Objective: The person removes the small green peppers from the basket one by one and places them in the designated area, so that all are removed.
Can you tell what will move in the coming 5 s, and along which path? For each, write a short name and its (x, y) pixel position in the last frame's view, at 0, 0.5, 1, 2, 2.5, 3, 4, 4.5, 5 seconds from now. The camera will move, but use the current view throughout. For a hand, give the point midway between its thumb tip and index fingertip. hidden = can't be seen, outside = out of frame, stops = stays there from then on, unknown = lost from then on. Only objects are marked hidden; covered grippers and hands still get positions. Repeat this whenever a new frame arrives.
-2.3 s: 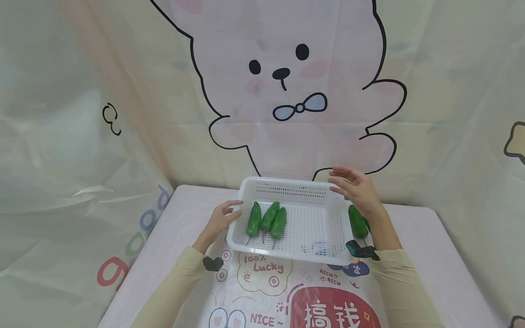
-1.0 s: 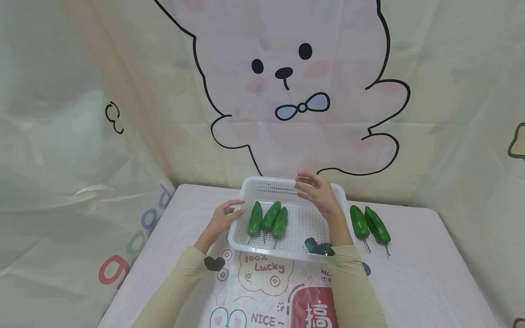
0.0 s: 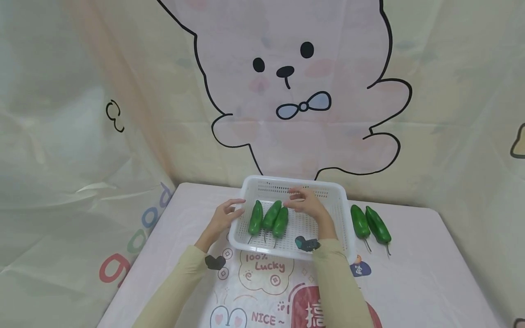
green pepper: (281, 222) (281, 222) (281, 222) (280, 223) (281, 223) (281, 224) (279, 227) (278, 223) (278, 211)
right hand: (290, 198) (286, 207) (283, 211) (284, 213) (285, 214) (286, 215) (290, 215) (288, 210) (289, 202)

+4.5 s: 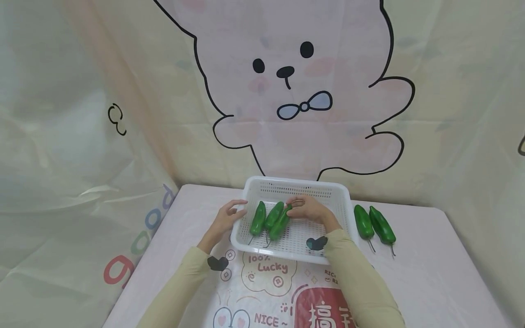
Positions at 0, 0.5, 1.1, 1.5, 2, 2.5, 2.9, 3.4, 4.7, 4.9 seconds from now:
green pepper: (280, 224) (280, 212) (282, 203) (285, 196) (290, 196) (300, 198) (311, 199) (326, 198) (372, 200) (378, 201)
right hand: (290, 211) (291, 203) (292, 191) (295, 183) (299, 180) (307, 181) (317, 182) (335, 180) (383, 182) (389, 182)

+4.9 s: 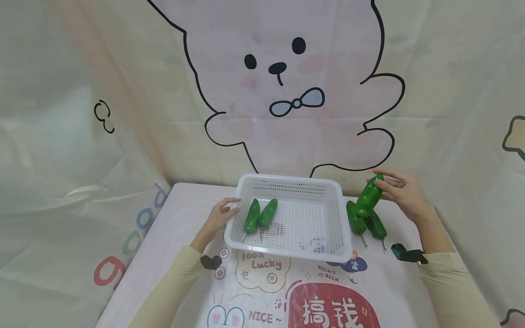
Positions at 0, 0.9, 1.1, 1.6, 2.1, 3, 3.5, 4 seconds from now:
green pepper: (369, 197) (389, 213) (392, 214) (397, 218) (393, 219) (392, 222) stops
right hand: (380, 179) (395, 195) (399, 196) (401, 200) (395, 201) (392, 204) (392, 205) (402, 204)

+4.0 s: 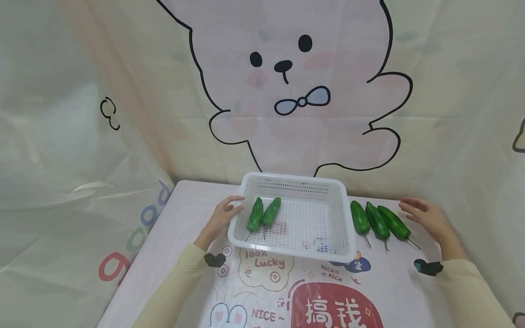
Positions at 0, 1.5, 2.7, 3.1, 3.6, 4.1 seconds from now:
right hand: (407, 204) (362, 185) (323, 176) (310, 178) (297, 184) (285, 189)

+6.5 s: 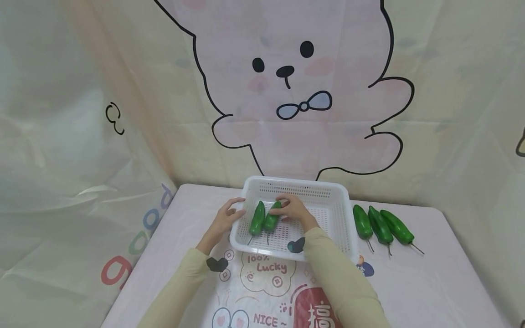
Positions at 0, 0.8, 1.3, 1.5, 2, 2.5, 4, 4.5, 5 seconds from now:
green pepper: (272, 217) (272, 217) (271, 217) (272, 218) (270, 217) (270, 217) (282, 195) (292, 192) (303, 192)
right hand: (276, 207) (274, 210) (272, 210) (273, 210) (272, 209) (271, 211) (284, 185) (295, 182) (308, 182)

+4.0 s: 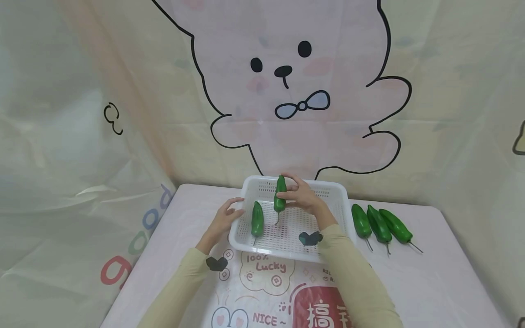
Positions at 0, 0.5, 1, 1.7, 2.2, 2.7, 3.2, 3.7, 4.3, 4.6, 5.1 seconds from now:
green pepper: (281, 194) (290, 191) (302, 191) (322, 192) (344, 196) (368, 200) (390, 205) (409, 212) (423, 217) (421, 220) (420, 226)
right hand: (283, 185) (294, 182) (306, 181) (327, 183) (352, 188) (376, 194) (399, 203) (417, 209) (427, 213) (426, 218) (427, 223)

